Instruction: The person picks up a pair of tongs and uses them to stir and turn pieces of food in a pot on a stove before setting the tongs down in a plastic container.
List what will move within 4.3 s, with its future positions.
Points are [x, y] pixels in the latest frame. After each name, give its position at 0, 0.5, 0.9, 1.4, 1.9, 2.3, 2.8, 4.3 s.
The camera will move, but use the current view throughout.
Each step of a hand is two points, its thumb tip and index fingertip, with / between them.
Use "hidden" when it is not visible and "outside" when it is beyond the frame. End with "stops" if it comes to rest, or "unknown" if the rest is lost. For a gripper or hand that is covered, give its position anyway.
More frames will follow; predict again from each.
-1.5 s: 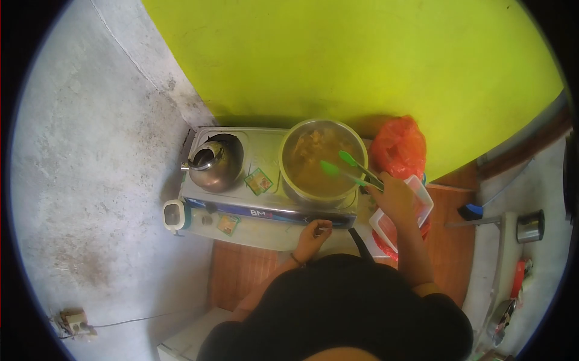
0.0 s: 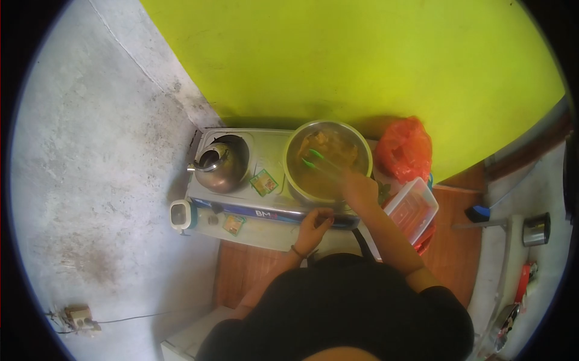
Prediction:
green-tipped metal tongs: [328, 169] [336, 180] [339, 184] [328, 179] [312, 178] [305, 170] [304, 175] [303, 179]
left hand: [331, 221]/[330, 212] [339, 214]/[347, 211] [342, 212]/[350, 219] [332, 212]/[325, 208] [308, 202]/[297, 187] [300, 195]/[289, 179] [304, 188]/[290, 184] [299, 197]/[291, 186]
right hand: [339, 184]/[348, 176] [351, 200]/[357, 194] [346, 219]/[349, 219] [337, 228]/[340, 224] [339, 228]/[339, 221] [335, 232]/[337, 237] [333, 232]/[337, 238] unknown

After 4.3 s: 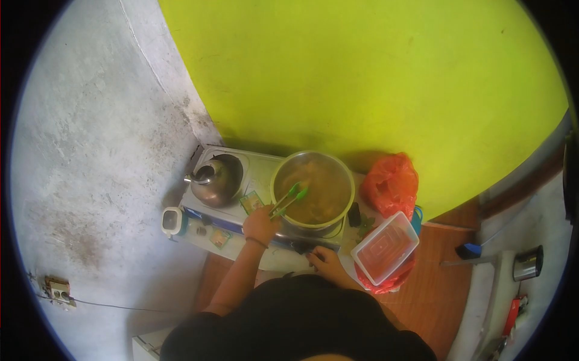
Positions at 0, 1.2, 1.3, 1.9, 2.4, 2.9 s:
green-tipped metal tongs: [285, 202] [286, 202] [288, 202] [300, 211] [281, 204] [302, 210]
left hand: [279, 218]/[274, 208] [270, 221]/[270, 215] [270, 220]/[271, 215] [279, 225]/[280, 220] [274, 221]/[265, 210] [295, 229]/[288, 212]

